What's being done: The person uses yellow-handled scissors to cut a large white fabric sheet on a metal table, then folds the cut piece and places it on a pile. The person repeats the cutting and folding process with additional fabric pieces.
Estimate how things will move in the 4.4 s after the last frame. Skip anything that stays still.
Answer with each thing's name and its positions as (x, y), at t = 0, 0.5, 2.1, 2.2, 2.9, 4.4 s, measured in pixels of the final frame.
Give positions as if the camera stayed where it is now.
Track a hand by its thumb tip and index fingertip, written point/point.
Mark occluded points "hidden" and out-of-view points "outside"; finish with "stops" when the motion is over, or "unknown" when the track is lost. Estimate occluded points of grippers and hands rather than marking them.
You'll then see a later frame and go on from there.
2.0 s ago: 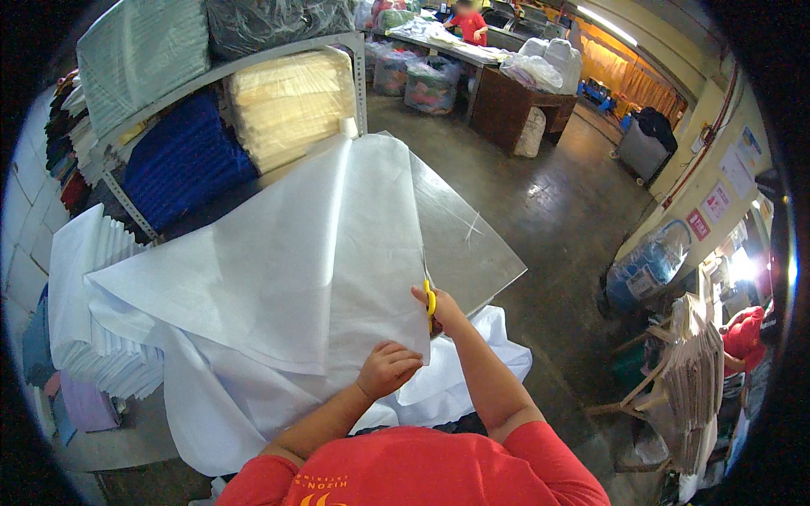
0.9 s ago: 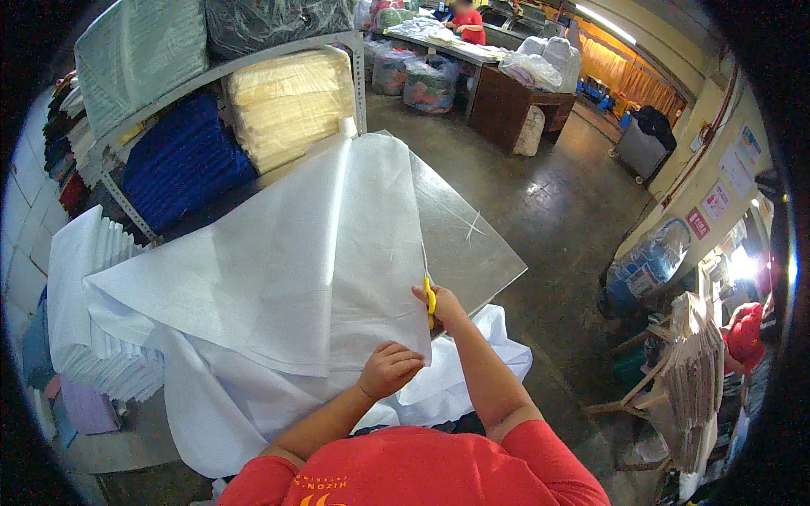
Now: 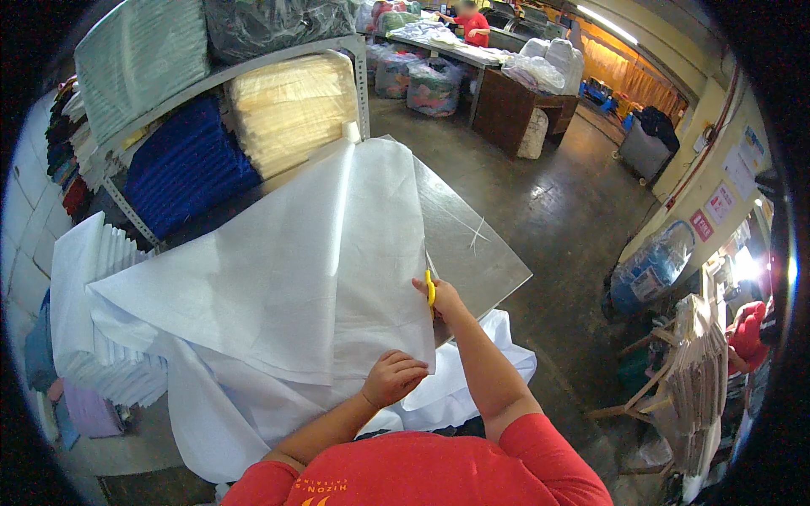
yellow-handled scissors: (429, 278) (430, 279) (429, 268) (429, 268) (433, 269) (430, 258)
right hand: (412, 280)/(418, 288) (414, 282)/(421, 289) (413, 265)/(416, 280) (413, 266)/(416, 281) (417, 266)/(419, 280) (414, 252)/(418, 271)

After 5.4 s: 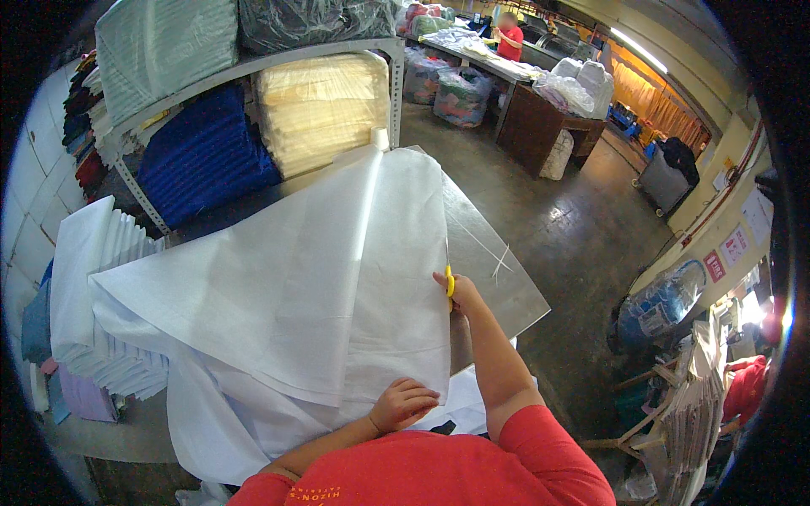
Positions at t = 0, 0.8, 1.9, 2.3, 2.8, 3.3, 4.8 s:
yellow-handled scissors: (449, 275) (449, 263) (449, 253) (447, 252) (447, 254) (449, 245) (447, 234)
right hand: (432, 273)/(437, 285) (432, 261)/(437, 275) (432, 252)/(438, 264) (431, 250)/(436, 264) (429, 253)/(434, 263) (432, 242)/(439, 258) (431, 232)/(435, 244)

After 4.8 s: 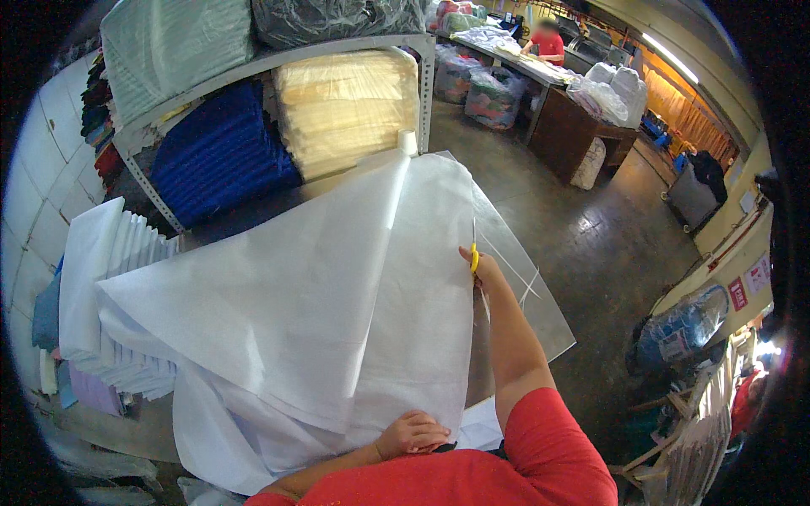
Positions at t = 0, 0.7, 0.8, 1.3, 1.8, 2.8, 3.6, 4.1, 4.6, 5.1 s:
yellow-handled scissors: (475, 250) (474, 246) (476, 245) (494, 277) (530, 323) (512, 377) (520, 396) (492, 414) (498, 416) (500, 417)
left hand: (440, 443)/(445, 439) (439, 443)/(445, 439) (440, 443)/(445, 439) (440, 440)/(446, 432) (432, 433)/(449, 418) (423, 429)/(427, 425) (425, 434)/(427, 431) (424, 432)/(427, 428) (424, 413)/(428, 382) (396, 362)/(385, 328)
right hand: (458, 248)/(461, 259) (458, 244)/(461, 258) (460, 243)/(462, 258) (478, 272)/(479, 279) (518, 333)/(531, 312) (501, 386)/(500, 378) (508, 403)/(509, 394) (477, 431)/(483, 410) (483, 431)/(489, 412) (485, 432)/(490, 414)

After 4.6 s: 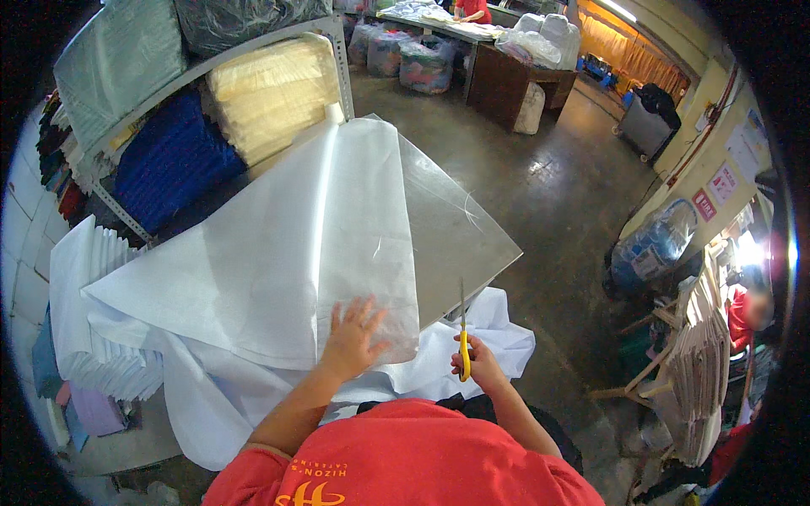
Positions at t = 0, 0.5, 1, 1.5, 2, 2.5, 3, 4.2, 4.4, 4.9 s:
yellow-handled scissors: (463, 339) (467, 341) (462, 331) (455, 336) (445, 365) (435, 374) stops
left hand: (387, 345)/(383, 313) (353, 304)/(337, 275) (359, 299)/(346, 267) (401, 348)/(406, 324) (406, 346)/(406, 341) (411, 345)/(412, 341) stops
right hand: (451, 356)/(455, 337) (455, 358)/(457, 341) (450, 351)/(452, 333) (445, 355)/(446, 339) (433, 384)/(436, 371) (421, 393)/(427, 381) (417, 385)/(424, 378) stops

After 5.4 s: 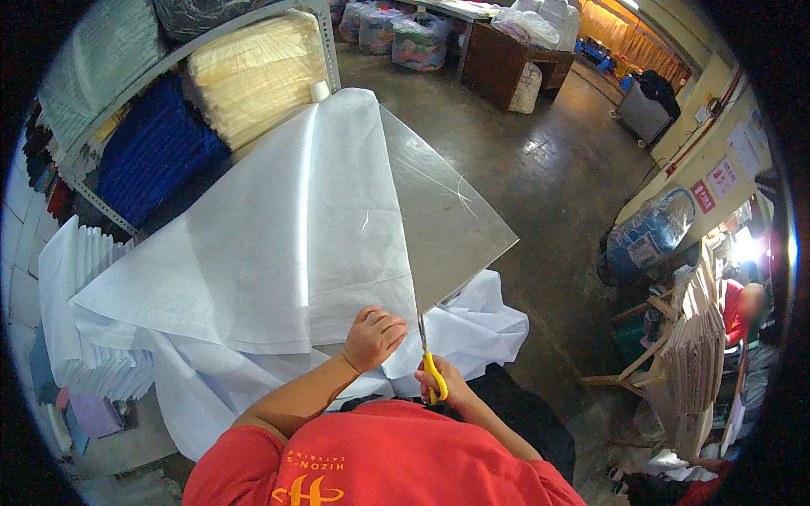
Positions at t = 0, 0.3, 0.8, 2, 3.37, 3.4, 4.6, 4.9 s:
yellow-handled scissors: (428, 357) (425, 354) (424, 357) (426, 347) (422, 341) (422, 340) (421, 318) (420, 315)
right hand: (413, 372)/(418, 372) (411, 368)/(417, 369) (406, 370)/(416, 370) (410, 359)/(417, 363) (402, 349)/(411, 353) (402, 349)/(411, 354) (403, 317)/(408, 331) (402, 316)/(408, 328)

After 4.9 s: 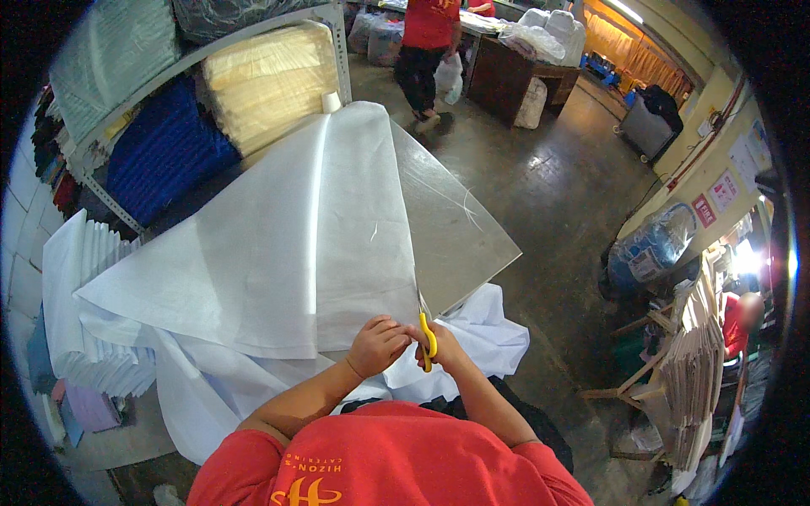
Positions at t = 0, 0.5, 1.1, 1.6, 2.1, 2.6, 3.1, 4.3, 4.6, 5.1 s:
yellow-handled scissors: (424, 325) (424, 326) (424, 325) (425, 320) (422, 306) (421, 306) (420, 302) (419, 285) stops
right hand: (407, 325)/(412, 338) (404, 326)/(410, 337) (403, 327)/(411, 339) (407, 321)/(413, 335) (403, 303)/(411, 314) (402, 311)/(409, 309) (403, 299)/(410, 313) (401, 283)/(408, 296) (400, 278)/(408, 290) (399, 281)/(412, 290)

